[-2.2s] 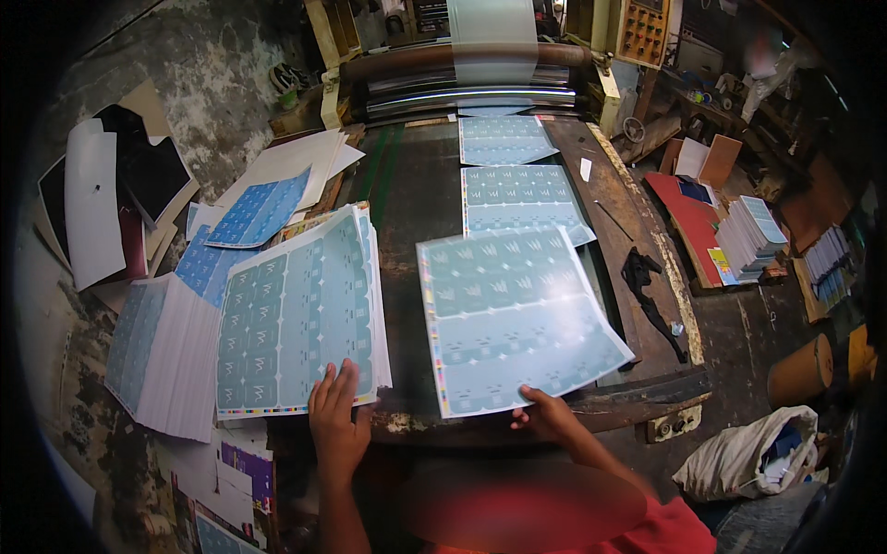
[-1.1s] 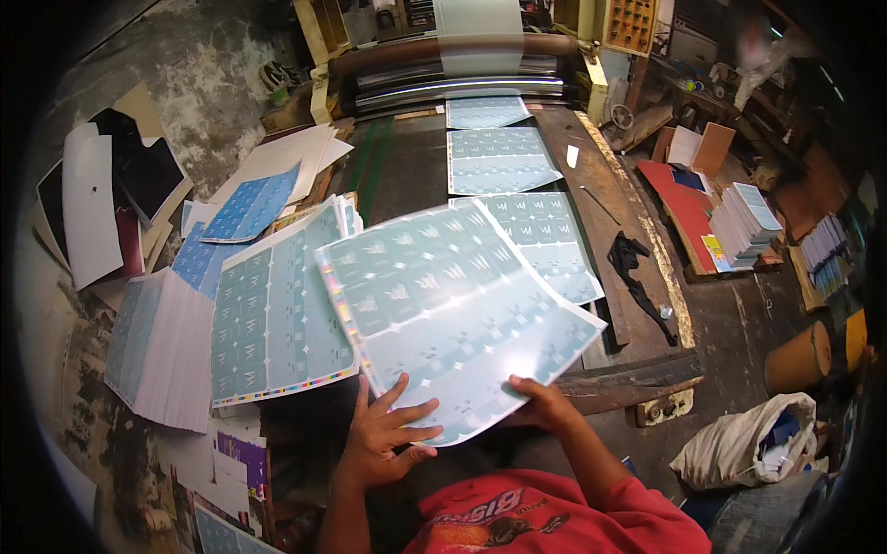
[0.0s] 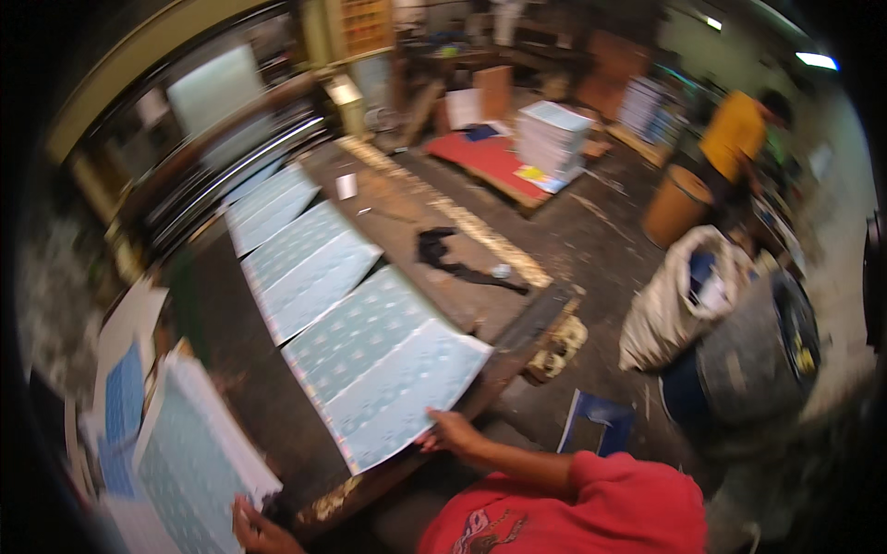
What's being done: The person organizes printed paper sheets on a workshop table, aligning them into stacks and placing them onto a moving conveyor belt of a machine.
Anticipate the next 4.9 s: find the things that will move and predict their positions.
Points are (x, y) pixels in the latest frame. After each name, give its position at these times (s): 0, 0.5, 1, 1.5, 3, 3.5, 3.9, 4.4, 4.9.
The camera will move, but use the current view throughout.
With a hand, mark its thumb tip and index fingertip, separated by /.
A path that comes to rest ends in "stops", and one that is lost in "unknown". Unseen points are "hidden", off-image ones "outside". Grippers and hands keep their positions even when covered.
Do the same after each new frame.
teal printed paper sheet: (384, 366) (170, 258) stops
teal printed paper sheet: (191, 464) (191, 464) (359, 412) (404, 407) (194, 260) stops
teal printed paper sheet: hidden hidden (185, 476) (185, 476) (183, 476) (306, 419) (374, 408) (357, 371) (253, 209)
teal printed paper sheet: hidden hidden hidden hidden hidden (182, 480) (182, 480) (180, 481) (194, 456)
left hand: (244, 506)/(241, 499) (218, 528)/(222, 522) (374, 528)/(353, 507) (267, 501)/(246, 492) (241, 505)/(238, 496) (352, 521)/(323, 494) (271, 501)/(245, 490) (252, 500)/(248, 492) (292, 516)/(286, 504)
right hand: (428, 409)/(419, 427) (416, 414)/(410, 402) (420, 442)/(413, 440) (462, 453)/(456, 462) outside (400, 441)/(399, 451) (451, 456)/(446, 467) (425, 411)/(416, 429) (407, 401)/(399, 395)

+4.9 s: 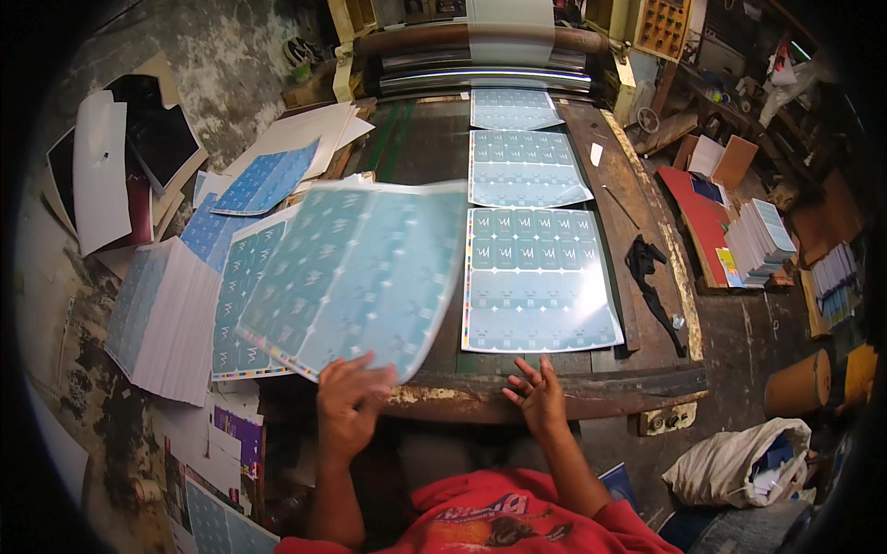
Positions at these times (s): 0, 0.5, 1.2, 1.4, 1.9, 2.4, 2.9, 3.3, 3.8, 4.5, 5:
teal printed paper sheet: (353, 280) (521, 347) (538, 342) (540, 324) (536, 107) stops
teal printed paper sheet: (247, 298) (247, 298) (289, 285) (289, 288) (282, 284) (506, 326) (549, 373) (555, 315) (559, 279) stops
teal printed paper sheet: hidden hidden hidden hidden hidden (295, 261) (295, 261) (295, 261) (295, 261) (292, 283) (524, 349)
left hand: (386, 390)/(387, 376) (393, 374)/(371, 339) (347, 346)/(347, 335) (349, 346)/(347, 335) (316, 352)/(320, 342) (444, 427)/(434, 389) (343, 340)/(345, 331) (314, 304)/(312, 297) (311, 313)/(306, 306) (331, 353)/(334, 341) (465, 372)/(461, 345)
right hand: (546, 364)/(536, 354) (538, 412)/(526, 411) (548, 411)/(531, 418) (555, 386)/(535, 390) (555, 362)/(537, 361) (536, 394)/(526, 388) (538, 446)/(521, 450) (530, 395)/(508, 401) (514, 404)/(521, 375) outside/(386, 513) (526, 421)/(515, 420)

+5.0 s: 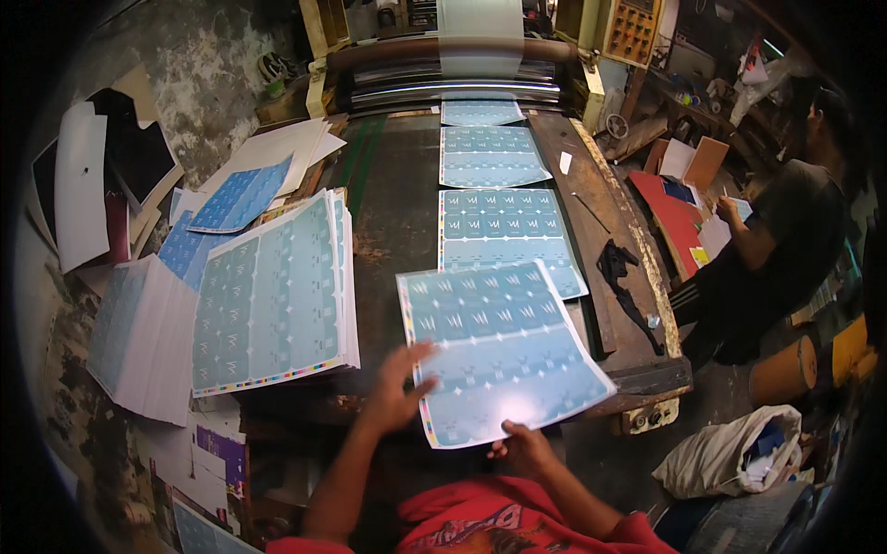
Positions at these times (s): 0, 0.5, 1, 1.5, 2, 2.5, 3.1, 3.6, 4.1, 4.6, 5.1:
teal printed paper sheet: (506, 238) (499, 215) (485, 115) stops
teal printed paper sheet: (496, 352) (538, 326) (569, 258) (485, 131) stops
teal printed paper sheet: (266, 302) (266, 302) (266, 302) (274, 294) (245, 311) (480, 323) (525, 323) (465, 125) stops
teal printed paper sheet: hidden hidden hidden hidden hidden (271, 301) (271, 301) (290, 292) (490, 341) (523, 371) (514, 328)
left hand: (440, 378)/(434, 352) (450, 241)/(434, 245) (466, 336)/(432, 285) (334, 374)/(310, 344) (261, 371)/(270, 358) (404, 421)/(385, 382) (329, 361)/(326, 346) (328, 370)/(332, 359) (398, 409)/(379, 372) (331, 360)/(325, 346) (335, 357)/(328, 345)
right hand: (505, 425)/(495, 425) (508, 424)/(484, 431) (508, 390)/(501, 381) (505, 387)/(495, 373) (497, 387)/(483, 389) (496, 386)/(485, 390) (523, 382)/(499, 392) (523, 372)/(515, 366) (512, 400)/(502, 402) (524, 449)/(508, 451) (532, 400)/(513, 403)

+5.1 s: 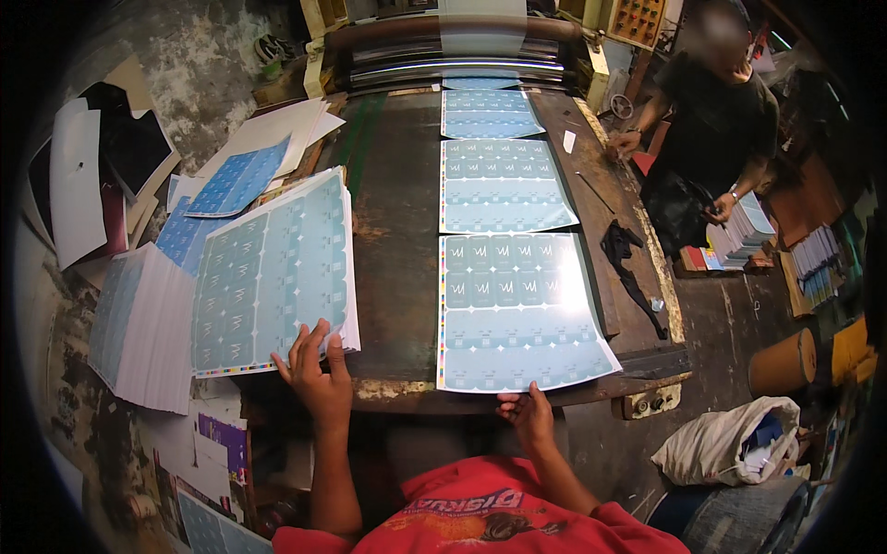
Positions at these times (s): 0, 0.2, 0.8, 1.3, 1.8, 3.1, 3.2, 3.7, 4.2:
teal printed paper sheet: (520, 312) (517, 295) (470, 153) stops
teal printed paper sheet: (270, 280) (268, 281) (497, 337) (525, 368) (527, 341) (503, 244) (503, 244) (503, 244) (501, 191)
teal printed paper sheet: hidden hidden (268, 281) (268, 281) (271, 283) (497, 347) (506, 357) (518, 364) (520, 330)
left hand: (334, 340)/(327, 328) (340, 346)/(335, 332) (433, 428)/(435, 402) (342, 349)/(320, 325) (319, 336)/(318, 327) (407, 397)/(375, 334) (373, 361)/(322, 302) (363, 355)/(323, 318) (457, 212)/(440, 220)
right hand: (535, 384)/(516, 386) (534, 384)/(535, 372) (524, 396)/(516, 384) (526, 443)/(514, 447) (538, 410)/(518, 413) (529, 408)/(522, 400) (529, 421)/(522, 416) (530, 439)/(515, 443) (537, 398)/(516, 404)

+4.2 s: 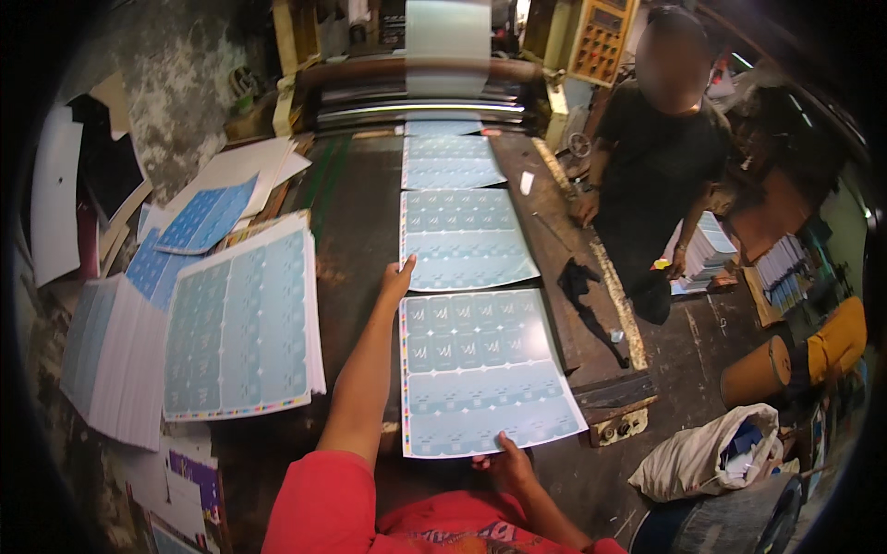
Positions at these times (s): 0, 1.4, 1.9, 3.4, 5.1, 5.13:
teal printed paper sheet: (464, 238) (451, 188) (451, 188) (451, 188) hidden hidden
teal printed paper sheet: (482, 371) (450, 159) stops
teal printed paper sheet: (238, 325) (378, 351) (486, 397) (456, 223) stops
teal printed paper sheet: hidden (240, 332) (240, 332) (473, 399) (478, 322) (478, 322)
teal printed paper sheet: hidden hidden hidden (242, 321) (287, 321) (309, 324)
left hand: (422, 258)/(406, 266) (402, 488)/(399, 460) (314, 394)/(297, 373) (317, 386)/(283, 355) (305, 405)/(315, 406) (321, 413)/(328, 415)
right hand: (505, 435)/(485, 441) (482, 415)/(460, 407) (493, 465)/(478, 466) (499, 462)/(492, 461) (502, 404)/(494, 394) (501, 405)/(490, 394)

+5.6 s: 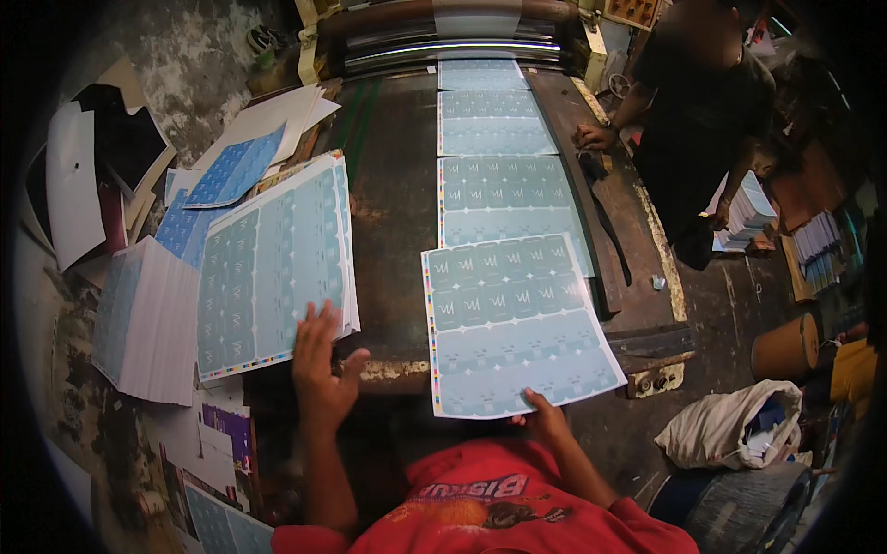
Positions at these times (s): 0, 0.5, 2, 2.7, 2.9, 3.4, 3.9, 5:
teal printed paper sheet: (514, 325) (523, 339) (509, 187) stops
teal printed paper sheet: (270, 274) (270, 274) (267, 276) (501, 305) (518, 325) (520, 287) (513, 251) (513, 251)
teal printed paper sheet: hidden hidden hidden (272, 274) (272, 274) (273, 275) (316, 268) (520, 330)
left hand: (372, 354)/(342, 316) (334, 335)/(325, 317) (324, 332)/(325, 323) (385, 359)/(356, 320) (353, 339)/(331, 313) (320, 326)/(328, 316) (340, 347)/(351, 341) (330, 335)/(334, 314)
right hand: (527, 391)/(516, 392) (535, 405)/(516, 409) (354, 505)/(338, 506) (509, 368)/(495, 373) (512, 394)/(496, 401) (527, 350)/(501, 359) (529, 331)/(519, 323) (531, 399)/(514, 406)

